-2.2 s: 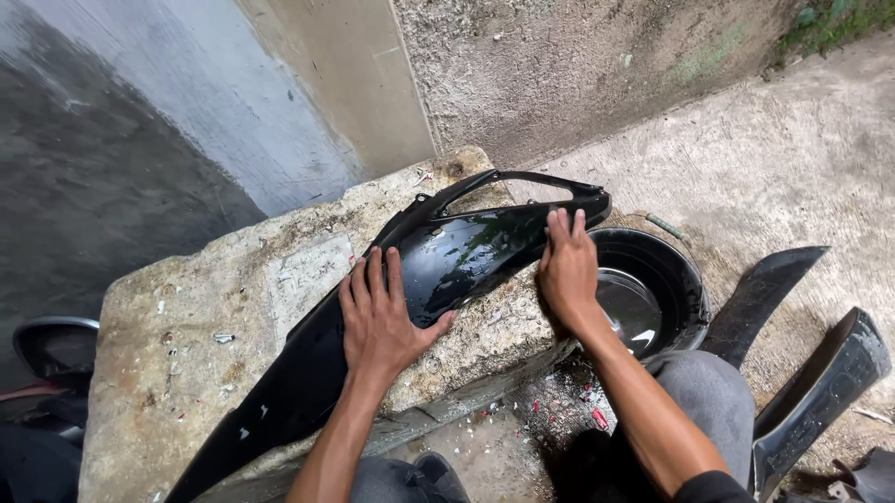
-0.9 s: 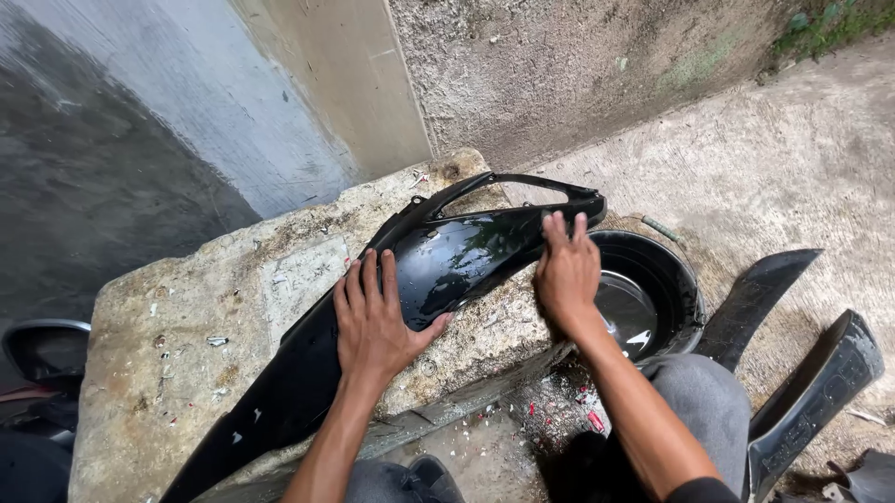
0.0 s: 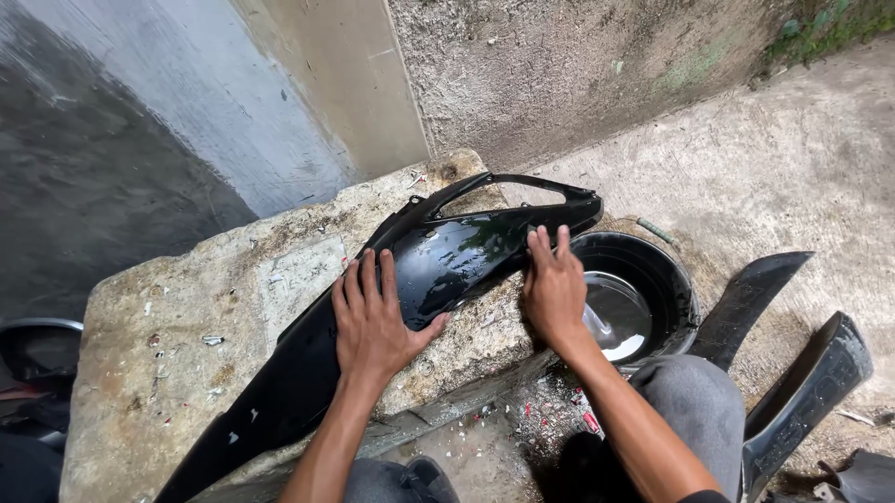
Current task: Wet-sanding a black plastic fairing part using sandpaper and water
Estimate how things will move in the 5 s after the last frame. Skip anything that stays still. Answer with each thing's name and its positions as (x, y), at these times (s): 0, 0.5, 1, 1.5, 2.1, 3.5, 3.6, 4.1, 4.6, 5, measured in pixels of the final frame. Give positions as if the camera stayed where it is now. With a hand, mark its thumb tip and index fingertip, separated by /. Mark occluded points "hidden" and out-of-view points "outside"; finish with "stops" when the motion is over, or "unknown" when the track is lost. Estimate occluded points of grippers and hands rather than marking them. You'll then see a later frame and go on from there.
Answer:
right hand: (535, 260)/(532, 235) (539, 265)/(535, 237) (538, 262)/(536, 232) (538, 251)/(537, 227) (547, 243)/(544, 221) (543, 249)/(542, 225) (540, 260)/(538, 235) (538, 259)/(532, 233) (539, 264)/(534, 235) (547, 249)/(542, 222)

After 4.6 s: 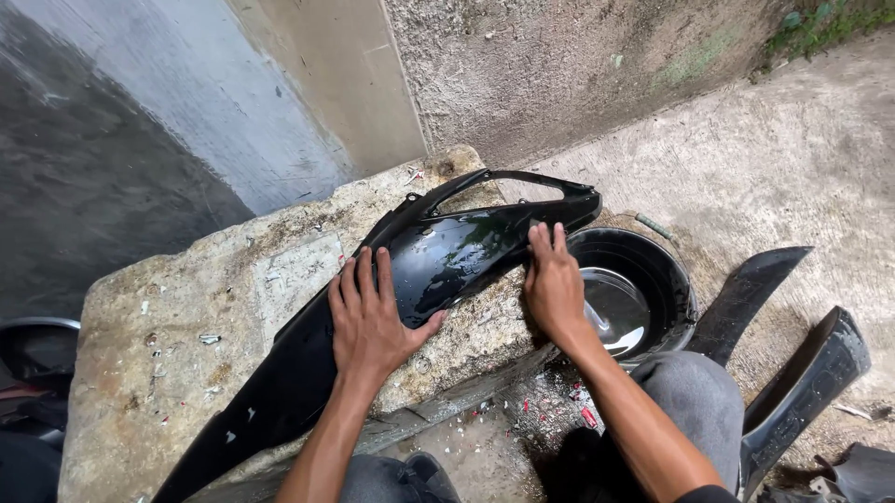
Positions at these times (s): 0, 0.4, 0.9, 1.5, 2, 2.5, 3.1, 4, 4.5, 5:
right hand: (539, 259)/(535, 230) (547, 244)/(543, 217) (550, 248)/(546, 215) (547, 251)/(540, 223) (541, 252)/(536, 224) (541, 246)/(539, 219) (541, 241)/(541, 220) (542, 227)/(544, 211) stops

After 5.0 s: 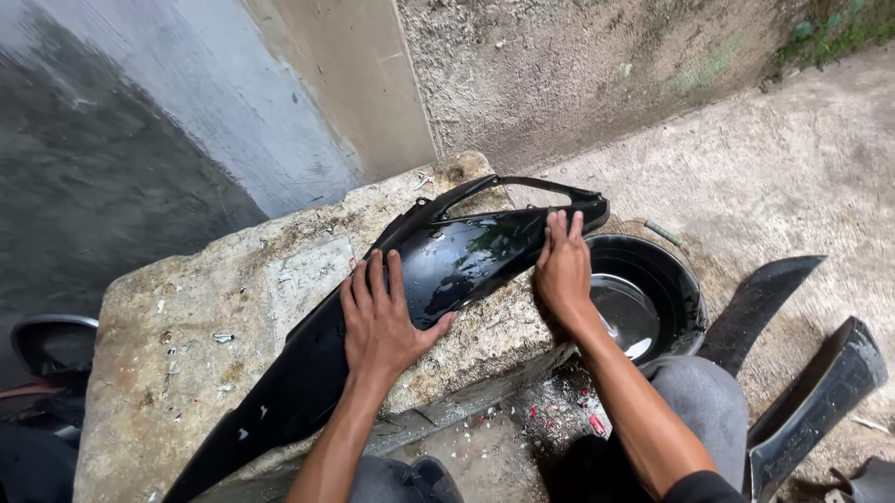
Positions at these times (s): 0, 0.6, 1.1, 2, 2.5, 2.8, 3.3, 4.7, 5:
small dark gray piece of sandpaper: hidden hidden hidden hidden hidden hidden hidden (504, 239) (577, 200)
right hand: (547, 236)/(549, 220) (544, 253)/(545, 235) (542, 251)/(544, 233) (547, 235)/(548, 219) (551, 235)/(551, 220) (549, 242)/(548, 220) (553, 241)/(550, 219) (510, 275)/(497, 242) (560, 221)/(563, 202)

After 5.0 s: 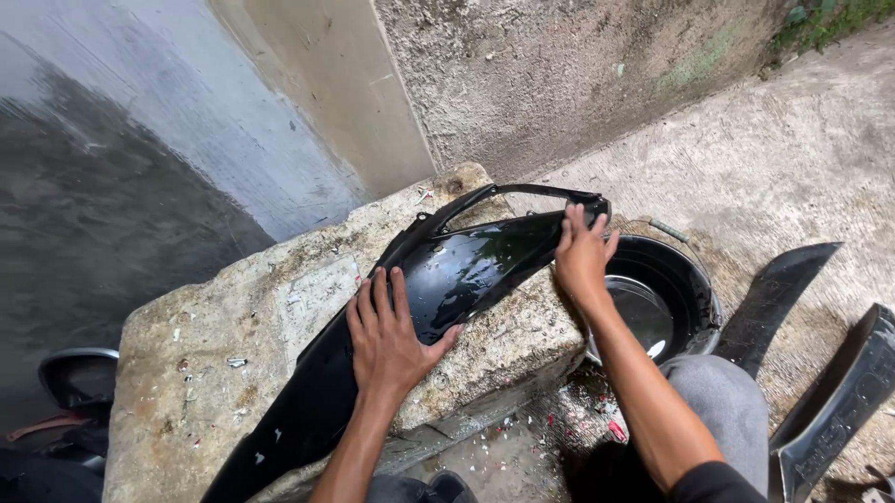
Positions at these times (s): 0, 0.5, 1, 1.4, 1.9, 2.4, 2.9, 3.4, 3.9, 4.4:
small dark gray piece of sandpaper: (575, 207) (540, 217) (644, 254) (640, 338) (637, 275) (501, 194) hidden hidden hidden hidden
left hand: (455, 326)/(395, 270) (456, 334)/(397, 269) (456, 345)/(399, 272) (456, 347)/(401, 269) (461, 339)/(398, 268) stops
right hand: (560, 229)/(561, 210) (536, 242)/(531, 218) (652, 237)/(652, 243) (633, 320)/(648, 330) (652, 266)/(643, 276) (504, 182)/(509, 199) (533, 254)/(515, 232) (528, 246)/(511, 255) (503, 274)/(496, 252) (498, 278)/(485, 250)

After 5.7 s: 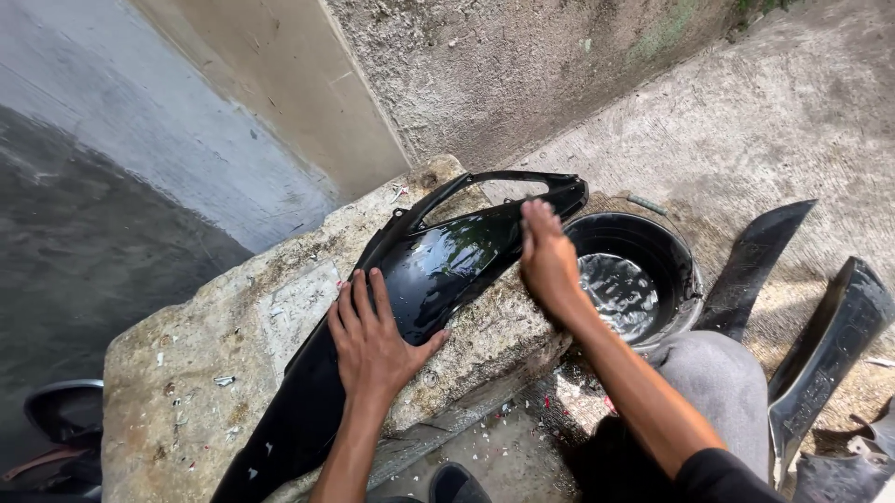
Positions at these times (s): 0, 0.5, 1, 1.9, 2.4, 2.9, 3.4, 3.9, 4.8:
right hand: (524, 222)/(522, 202) (515, 219)/(504, 232) (538, 206)/(507, 203) (548, 207)/(527, 201) (527, 226)/(523, 206) (523, 223)/(522, 206) (520, 234)/(519, 216) (522, 227)/(520, 211) (525, 218)/(523, 207)

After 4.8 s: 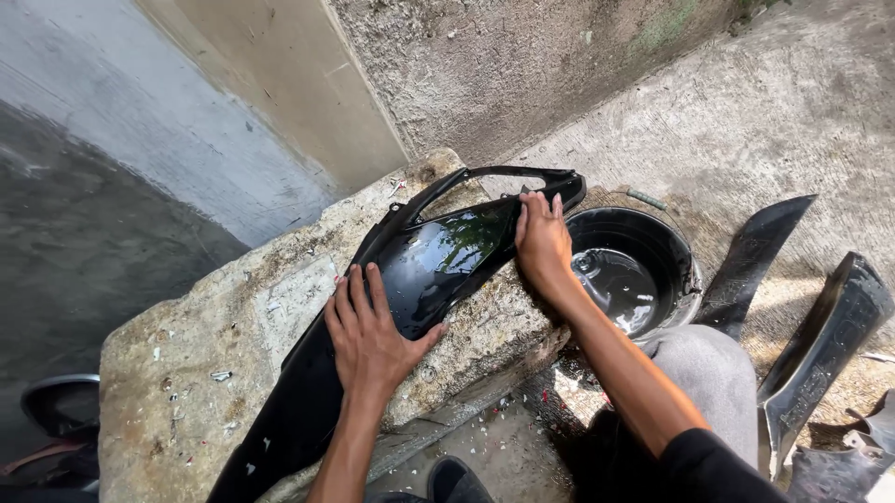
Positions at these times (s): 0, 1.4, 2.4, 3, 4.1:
small dark gray piece of sandpaper: (527, 194) (525, 192) (525, 193) (522, 195) (519, 211)
right hand: (522, 211)/(521, 200) (521, 216)/(519, 201) (523, 216)/(519, 200) (522, 218)/(520, 204) (518, 230)/(515, 221)

